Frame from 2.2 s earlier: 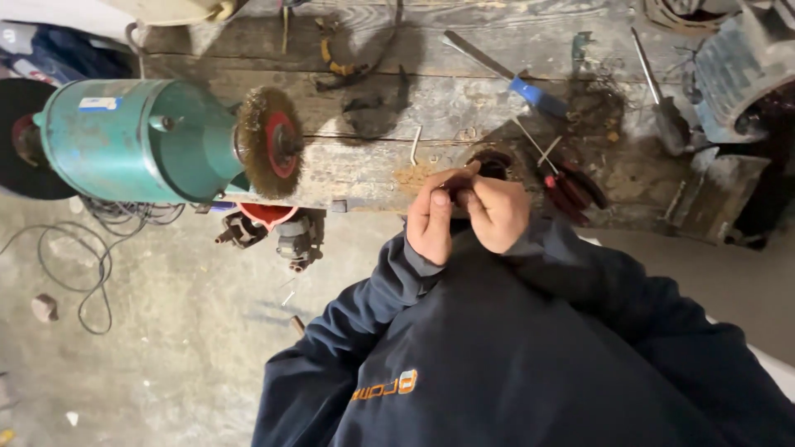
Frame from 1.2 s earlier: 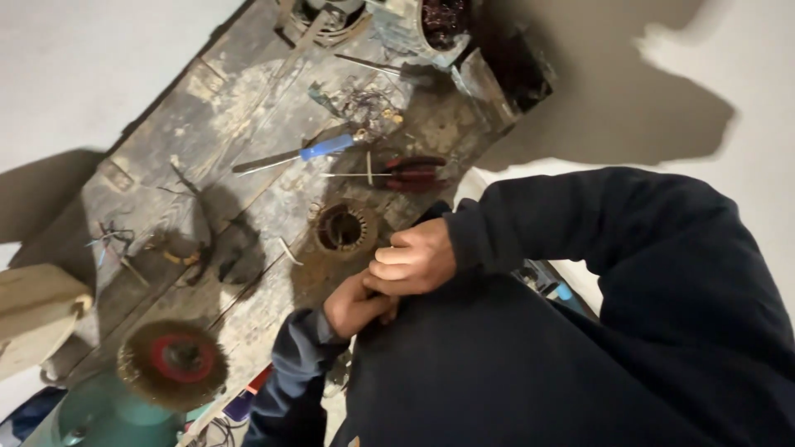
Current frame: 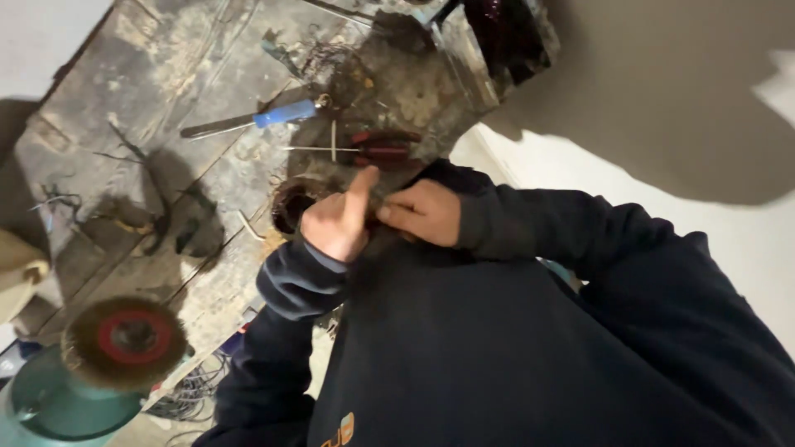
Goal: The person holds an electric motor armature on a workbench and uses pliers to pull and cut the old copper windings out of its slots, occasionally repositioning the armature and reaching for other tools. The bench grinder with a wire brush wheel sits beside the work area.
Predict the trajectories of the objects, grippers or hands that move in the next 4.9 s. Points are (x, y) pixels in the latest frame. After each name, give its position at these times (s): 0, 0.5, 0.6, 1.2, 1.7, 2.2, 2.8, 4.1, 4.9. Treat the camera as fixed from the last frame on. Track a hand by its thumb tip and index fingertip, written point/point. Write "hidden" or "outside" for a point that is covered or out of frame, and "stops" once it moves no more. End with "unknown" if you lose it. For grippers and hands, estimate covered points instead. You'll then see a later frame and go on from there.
slotted motor core with copper windings: (297, 206) (297, 206) (297, 206) (297, 206) (318, 218) (314, 241) (320, 238) (319, 243) (308, 233)
bundle of dark copper windings: (374, 217) (423, 158) (433, 147) (493, 76) hidden hidden hidden hidden hidden
left hand: (366, 217)/(373, 172) (386, 231)/(403, 192) (394, 224)/(416, 188) (324, 271)/(313, 254) (300, 258)/(262, 247) (340, 257)/(269, 246) (340, 257)/(275, 245) (336, 259)/(273, 228) (323, 267)/(253, 239)
right hand: (382, 219)/(397, 227) (396, 239)/(402, 240) (409, 225)/(417, 241) (500, 91)/(508, 68) (410, 151)/(405, 143) (284, 244)/(274, 226) (287, 245)/(286, 224) (285, 269)/(277, 244) (303, 247)/(293, 216)

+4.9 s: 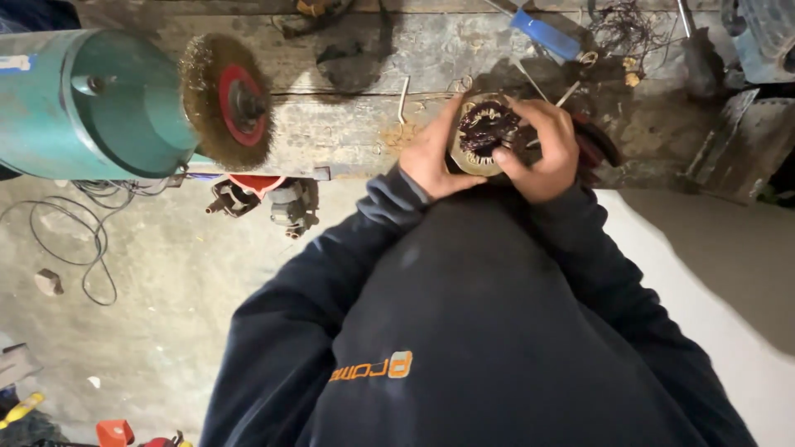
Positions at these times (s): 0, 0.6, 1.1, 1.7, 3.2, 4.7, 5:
slotted motor core with copper windings: (487, 133) (505, 136) (515, 136) (484, 138) (478, 136) (472, 107) (472, 104)
left hand: (484, 180)/(460, 94) (493, 175)/(475, 144) (502, 174)/(486, 156) (483, 148)/(462, 105) (459, 166)/(452, 143) (477, 184)/(481, 146) (489, 174)/(479, 157)
right hand: (498, 149)/(520, 111) (517, 151)/(527, 120) (584, 122)/(547, 146) (504, 139)/(497, 89) (482, 166)/(472, 136) (512, 164)/(502, 154) (508, 166)/(500, 145)

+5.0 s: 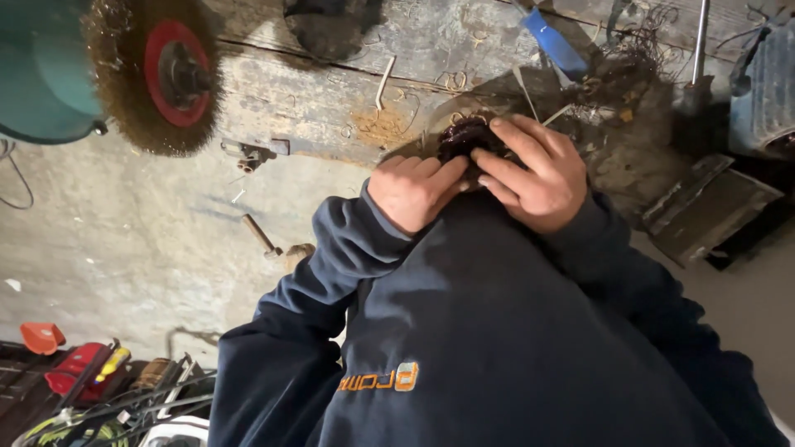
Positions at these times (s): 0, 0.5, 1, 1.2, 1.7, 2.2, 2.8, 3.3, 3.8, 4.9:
slotted motor core with copper windings: (466, 140) (447, 140) (455, 165) (470, 169) (452, 167) stops
red and black cutting pliers: hidden (528, 153) (535, 165) (540, 189) (633, 165) (524, 197) (330, 169) (310, 129) (342, 138) (399, 141)
red-handled screwdriver: (528, 99) (515, 124) (533, 138) (548, 161) (618, 184) (740, 239) (536, 10) (430, 10) stops
tangle of thin wire scraps: (631, 52) (631, 52) (631, 52) (631, 52) (631, 52) (631, 52) (631, 52) (600, 49) (569, 42) (784, 179)
left hand: (465, 184)/(457, 165) (464, 171)/(463, 150) (458, 141)/(468, 120) (468, 141)/(476, 122) (537, 244)/(550, 182) (499, 233)/(517, 162) (306, 214)/(310, 101) (297, 181)/(288, 77) (319, 188)/(334, 98) (344, 174)/(366, 82)
right hand: (485, 177)/(481, 154) (513, 171)/(535, 125) (523, 181)/(542, 135) (554, 197)/(523, 153) (593, 183)/(597, 126) (706, 193)/(693, 176) (496, 20)/outside (574, 66)/outside (542, 46)/outside (697, 150)/(707, 134)

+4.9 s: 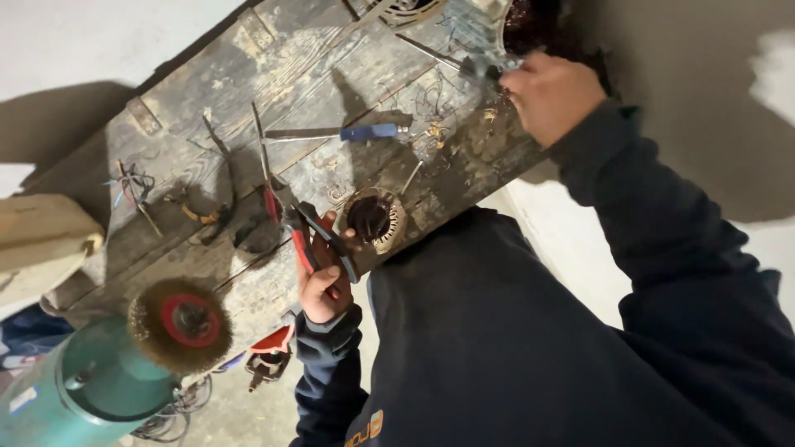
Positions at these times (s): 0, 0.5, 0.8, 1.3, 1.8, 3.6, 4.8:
red and black cutting pliers: (304, 227) (313, 224) (318, 219) (307, 225) (304, 227) (419, 233) (428, 370)
tangle of thin wire scraps: (503, 75) (660, 57) (582, 73) (604, 74) (594, 70) hidden hidden
left hand: (332, 275)/(309, 216) (339, 273)/(312, 214) (340, 270)/(320, 211) (336, 274)/(310, 218) (332, 274)/(307, 219) (420, 258)/(416, 219) (426, 374)/(414, 358)
right hand: (517, 85)/(510, 74) (655, 66)/(654, 56) (595, 94)/(585, 75) (600, 113)/(608, 80) (618, 58)/(619, 40) (469, 173)/(469, 159) (368, 334)/(367, 331)

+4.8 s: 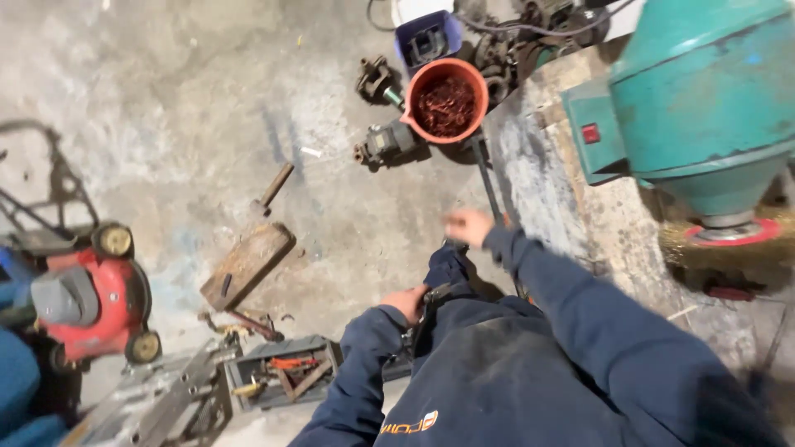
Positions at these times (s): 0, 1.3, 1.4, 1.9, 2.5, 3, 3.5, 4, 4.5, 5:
slotted motor core with copper windings: hidden (653, 287) (644, 284) (651, 291) (639, 294) (633, 293) (640, 298) (641, 301) (640, 300) (639, 294)
red and black cutting pliers: (425, 310) (712, 386) (728, 394) (753, 405) (740, 409) (668, 378) (718, 398) (733, 408) (672, 372) (695, 379)
left hand: (421, 309)/(429, 288) (727, 383)/(772, 383) (714, 377)/(743, 372) (741, 390)/(733, 370) (705, 386)/(771, 381) (707, 382)/(774, 382) (719, 369)/(778, 391) (731, 376)/(764, 393) (746, 378)/outside (747, 373)/(772, 385)
right hand: (448, 230)/(442, 218) (690, 397)/(728, 395) (711, 408)/(756, 408) (747, 413)/(790, 413) (723, 413)/(771, 415) (662, 383)/(676, 375) (716, 409)/(752, 398) (731, 416)/(772, 409) (651, 392)/(672, 369) (694, 392)/(714, 391)

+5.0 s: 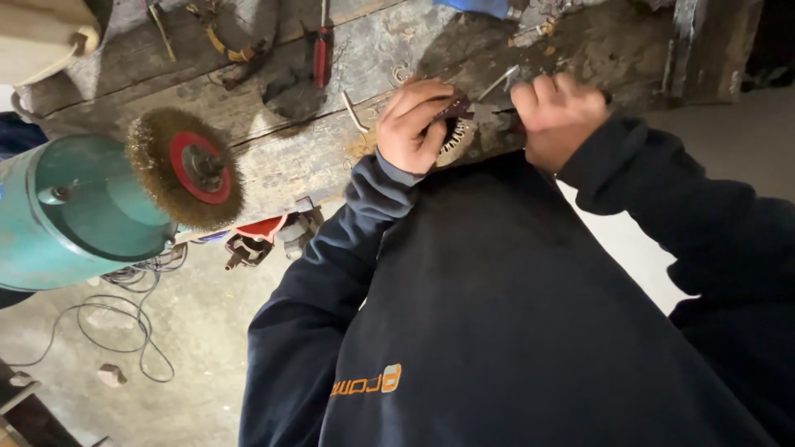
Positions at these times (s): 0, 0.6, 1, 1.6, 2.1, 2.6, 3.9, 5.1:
slotted motor core with copper windings: (452, 130) (455, 115) (455, 121) (469, 116) (477, 118) (478, 119) (471, 120) (449, 139)
red and black cutting pliers: (511, 119) (515, 107) (513, 110) (512, 107) (530, 99) (528, 108) (573, 150) (554, 129)
left hand: (436, 120)/(449, 99) (445, 116)/(443, 96) (468, 94)/(457, 102) (461, 94)/(463, 113) (465, 102)/(475, 112) (452, 113)/(470, 122) (450, 194)/(451, 161) (440, 170)/(430, 165)
right hand: (535, 116)/(532, 97) (531, 100)/(520, 60) (527, 121)/(528, 63) (523, 123)/(532, 85) (534, 121)/(550, 59) (531, 123)/(542, 64) (558, 193)/(543, 165) (557, 162)/(534, 149)

